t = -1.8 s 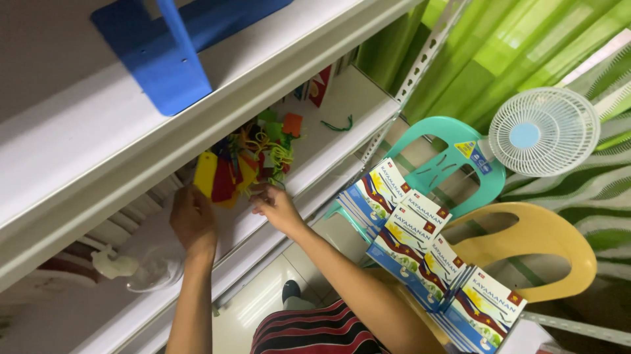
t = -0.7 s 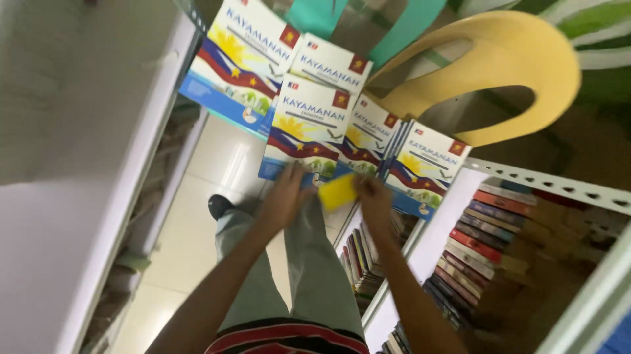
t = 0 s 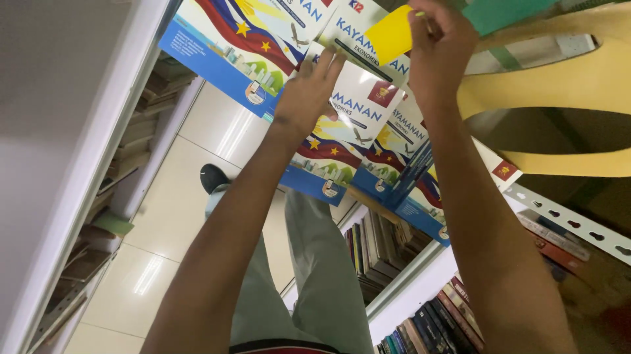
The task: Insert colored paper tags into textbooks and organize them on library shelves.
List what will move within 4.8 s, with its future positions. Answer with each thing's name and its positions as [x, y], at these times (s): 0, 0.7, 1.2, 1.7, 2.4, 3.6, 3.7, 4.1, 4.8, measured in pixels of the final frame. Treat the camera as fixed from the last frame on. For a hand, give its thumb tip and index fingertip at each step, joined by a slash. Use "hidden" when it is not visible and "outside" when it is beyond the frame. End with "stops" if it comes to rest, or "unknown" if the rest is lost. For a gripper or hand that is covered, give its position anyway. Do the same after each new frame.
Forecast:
yellow paper tag: [390, 34] [358, 61] [354, 58] [360, 65] hidden hidden hidden hidden hidden
Kayamanan textbook: [333, 126] [337, 128] [336, 128] [336, 128] [320, 133] outside outside outside outside
left hand: [330, 118]/[338, 54] [332, 118]/[337, 54] [330, 118]/[344, 47] [329, 116]/[342, 51] [297, 164]/[272, 132] unknown
right hand: [415, 13]/[413, 7] [349, 70]/[349, 54] [359, 61]/[354, 53] [353, 66]/[350, 61] [339, 173]/[353, 159] outside outside outside outside

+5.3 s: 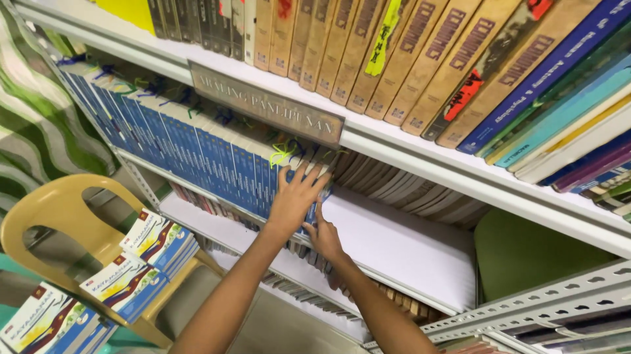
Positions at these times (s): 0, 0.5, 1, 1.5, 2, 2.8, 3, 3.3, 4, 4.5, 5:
green paper tag: hidden hidden hidden hidden hidden outside outside outside [104, 352] [158, 274] [162, 248]
left hand: [316, 197]/[326, 172] [312, 199]/[319, 168] [225, 299]/[211, 279] outside outside outside outside outside outside [146, 324]/[148, 328] [146, 267]/[136, 270]
right hand: [304, 225]/[322, 197] [306, 228]/[311, 211] [253, 282]/[250, 284] outside outside outside outside outside [101, 347]/[105, 348] [162, 270]/[162, 270] [164, 241]/[167, 233]

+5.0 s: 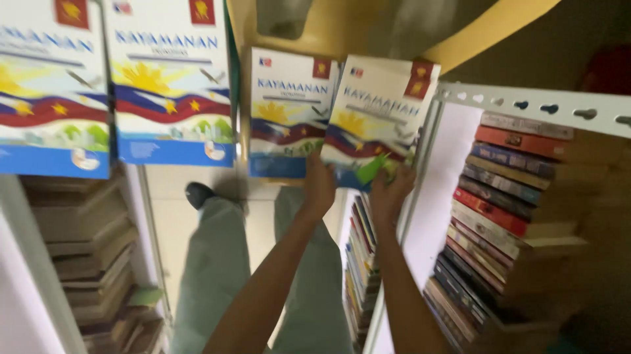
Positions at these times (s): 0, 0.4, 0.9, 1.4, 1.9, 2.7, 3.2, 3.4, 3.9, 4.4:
green paper tag: [371, 170] [303, 203] [322, 144] [306, 87] [302, 87] [284, 108] [285, 107] [284, 108] hidden hidden
Kayamanan textbook: [375, 123] [287, 170] [284, 167] [281, 158] [281, 157] [281, 156] [282, 157] [280, 156] [279, 160] [273, 194]
left hand: [331, 166]/[320, 148] [258, 207]/[247, 191] [272, 154]/[274, 117] [270, 139]/[273, 110] [275, 135]/[273, 104] [277, 112]/[279, 108] [278, 111]/[278, 109] [274, 114]/[278, 110] [274, 156]/[265, 124] [264, 221]/[252, 202]
right hand: [385, 167]/[401, 162] [316, 199]/[321, 195] [334, 143]/[337, 140] [318, 83]/[322, 82] [312, 85]/[315, 80] [286, 113]/[286, 110] [290, 113]/[288, 109] [290, 113]/[287, 109] [292, 115]/[285, 108] [278, 165]/[286, 135]

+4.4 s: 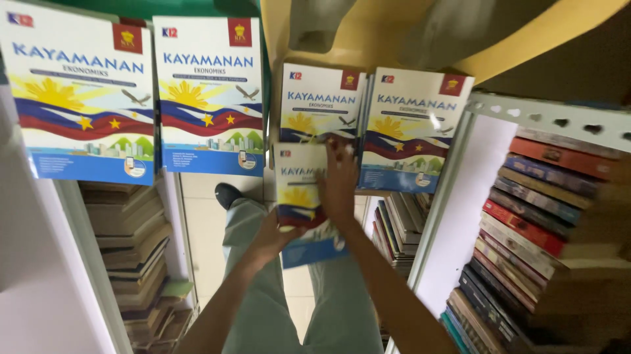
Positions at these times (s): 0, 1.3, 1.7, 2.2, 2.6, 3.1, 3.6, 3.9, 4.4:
Kayamanan textbook: [314, 204] outside outside outside outside outside outside outside outside
left hand: [302, 229]/[290, 209] outside outside outside outside outside outside outside outside
right hand: [318, 174]/[328, 145] outside outside outside outside outside outside outside outside

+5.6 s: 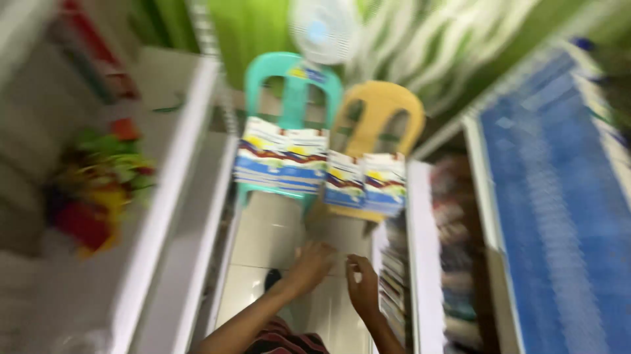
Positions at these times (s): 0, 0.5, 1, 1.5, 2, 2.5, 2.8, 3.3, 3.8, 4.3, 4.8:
green paper tag: hidden hidden hidden hidden [131, 141] [277, 175] [330, 207] [374, 187] [367, 182] [357, 172] [375, 149]
Kayamanan textbook: [385, 182] [385, 182] [385, 182] [385, 182] [385, 182] [385, 182] [385, 182] [387, 175] [370, 177] [354, 168] [353, 170]
left hand: [335, 267]/[337, 252] [144, 198]/[136, 190] [132, 188]/[117, 167] [150, 162]/[144, 143] [134, 146]/[126, 143] [274, 171]/[274, 170] [327, 205]/[327, 206] [371, 189]/[368, 188] [362, 183]/[359, 181] [355, 171]/[354, 172] [353, 156]/[351, 148]
right hand: [349, 264]/[350, 257] [156, 193]/[147, 185] [151, 172]/[142, 168] [182, 147]/[176, 140] [179, 158]/[185, 137] [280, 172]/[279, 172] [337, 198]/[336, 200] [393, 180]/[407, 173] [374, 188]/[387, 184] [363, 172]/[364, 170] [378, 149]/[379, 150]

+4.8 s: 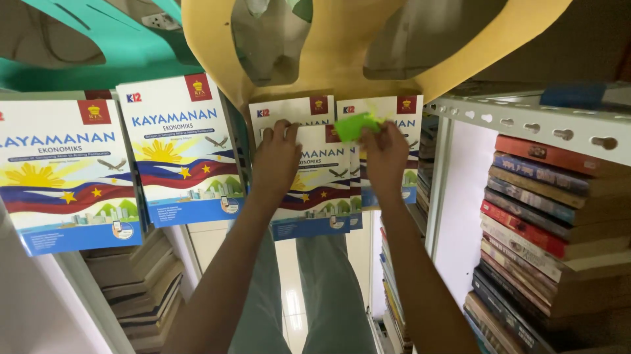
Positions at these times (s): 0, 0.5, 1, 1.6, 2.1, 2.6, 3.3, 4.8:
green paper tag: [355, 127] [306, 121] [304, 113] [303, 120] hidden hidden outside hidden
Kayamanan textbook: [308, 184] [310, 179] [309, 176] [310, 178] [309, 191] [274, 283] outside outside
left hand: [301, 150]/[295, 125] [302, 140]/[295, 119] [295, 124]/[297, 117] [292, 132]/[293, 121] [293, 197]/[264, 179] [265, 287]/[263, 269] outside outside
right hand: [364, 130]/[368, 129] [313, 130]/[308, 120] [308, 124]/[307, 124] [308, 131]/[305, 120] [324, 202]/[352, 187] [299, 281]/[297, 276] outside outside

